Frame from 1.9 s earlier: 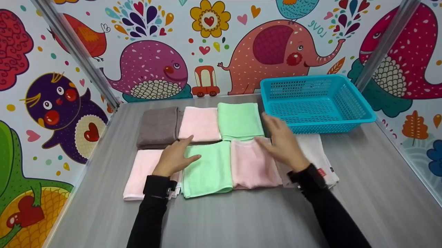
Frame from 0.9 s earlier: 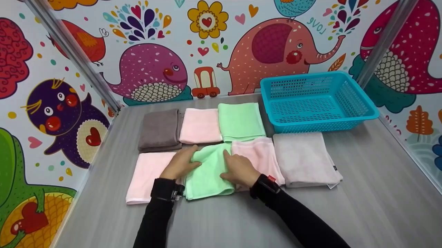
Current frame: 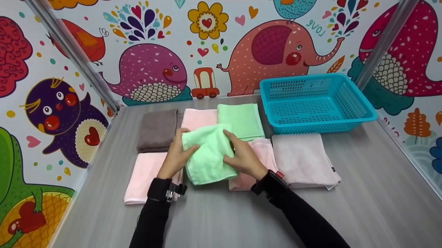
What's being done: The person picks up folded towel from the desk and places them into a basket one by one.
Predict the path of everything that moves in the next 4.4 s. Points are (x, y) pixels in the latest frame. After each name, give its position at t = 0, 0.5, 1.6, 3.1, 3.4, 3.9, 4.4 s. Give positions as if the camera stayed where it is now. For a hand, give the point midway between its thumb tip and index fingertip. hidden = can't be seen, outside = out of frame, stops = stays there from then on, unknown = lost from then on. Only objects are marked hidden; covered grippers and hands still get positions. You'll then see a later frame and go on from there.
folded green towel: (209, 154) (213, 146) (289, 87) (288, 111) (289, 111) (291, 111) (299, 111)
left hand: (194, 142) (188, 135) (277, 88) (280, 124) (280, 123) (289, 115) (261, 116)
right hand: (224, 146) (229, 138) (310, 84) (306, 125) (307, 123) (302, 111) (284, 105)

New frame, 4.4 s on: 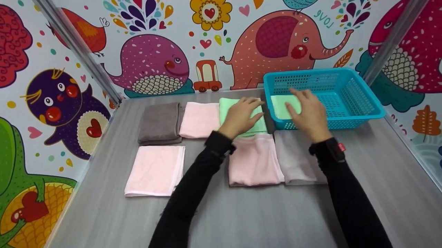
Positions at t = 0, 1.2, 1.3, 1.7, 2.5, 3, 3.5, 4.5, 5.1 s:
folded pink towel: (255, 161) (255, 161) (256, 164) (257, 165) (256, 166) (254, 152) (268, 120) (304, 88) (299, 104)
left hand: (263, 111) (237, 152) (237, 153) (237, 154) (237, 154) (231, 143) (239, 112) (286, 92) (286, 111)
right hand: (287, 99) (257, 152) (256, 153) (255, 156) (257, 157) (255, 141) (275, 104) (316, 78) (305, 103)

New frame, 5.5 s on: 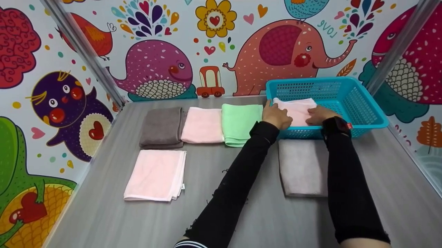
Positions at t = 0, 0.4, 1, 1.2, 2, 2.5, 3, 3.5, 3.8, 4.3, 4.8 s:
folded green towel: (240, 123) (240, 123) (240, 123) (240, 123) (240, 123) (245, 125) (248, 132) (251, 158) (253, 170) stops
left hand: (288, 119) (286, 122) (290, 110) (280, 113) (243, 124) (245, 139) (248, 150) (251, 180) (253, 195) (246, 175) (238, 170)
right hand: (309, 119) (308, 119) (289, 110) (281, 117) (276, 133) (276, 134) (276, 134) (277, 134) (277, 133) (275, 129) (260, 158)

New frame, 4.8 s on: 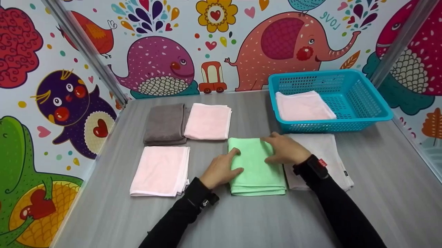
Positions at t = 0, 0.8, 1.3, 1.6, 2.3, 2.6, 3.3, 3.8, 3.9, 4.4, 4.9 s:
folded green towel: (256, 166) (257, 168) (256, 168) (256, 165) (262, 124) (283, 102) (303, 92) (300, 102) stops
left hand: (242, 165) (242, 168) (241, 168) (240, 165) (249, 131) (267, 107) (292, 99) (289, 116) (288, 116) (290, 113) (291, 111)
right hand: (263, 152) (259, 159) (256, 158) (256, 156) (273, 113) (298, 85) (317, 85) (312, 101) (311, 105) (309, 112) (309, 110)

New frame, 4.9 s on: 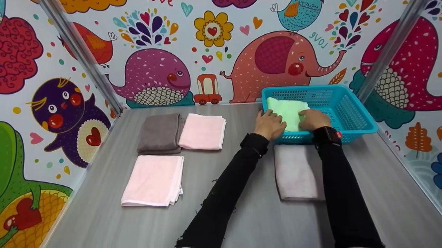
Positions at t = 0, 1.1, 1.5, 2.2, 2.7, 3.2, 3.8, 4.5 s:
folded pink towel: (202, 132) (204, 131) (204, 133) (208, 152) (213, 169) (215, 170) (244, 171) (244, 171)
pale pink towel with white trim: (153, 180) (153, 180) (153, 180) (144, 187) (141, 191) (147, 192) stops
left hand: (283, 123) (209, 142) (211, 145) (216, 165) (212, 174) (210, 172) (238, 173) (229, 171)
right hand: (300, 122) (276, 136) (277, 136) (277, 136) (277, 136) (277, 135) (278, 136) (257, 158)

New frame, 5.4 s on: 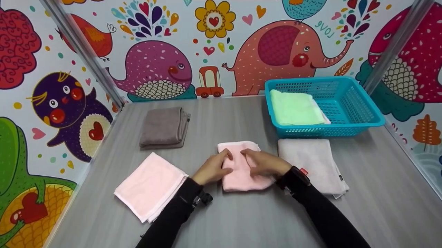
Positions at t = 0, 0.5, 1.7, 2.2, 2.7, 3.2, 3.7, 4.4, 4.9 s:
folded pink towel: (243, 167) (246, 147) (300, 93) (296, 105) stops
left hand: (231, 167) (235, 152) (282, 98) (283, 113) (282, 113) (282, 113) (284, 112) (282, 131) (206, 141)
right hand: (246, 166) (250, 147) (311, 93) (308, 110) (307, 114) (307, 116) (307, 114) (293, 121) (291, 126)

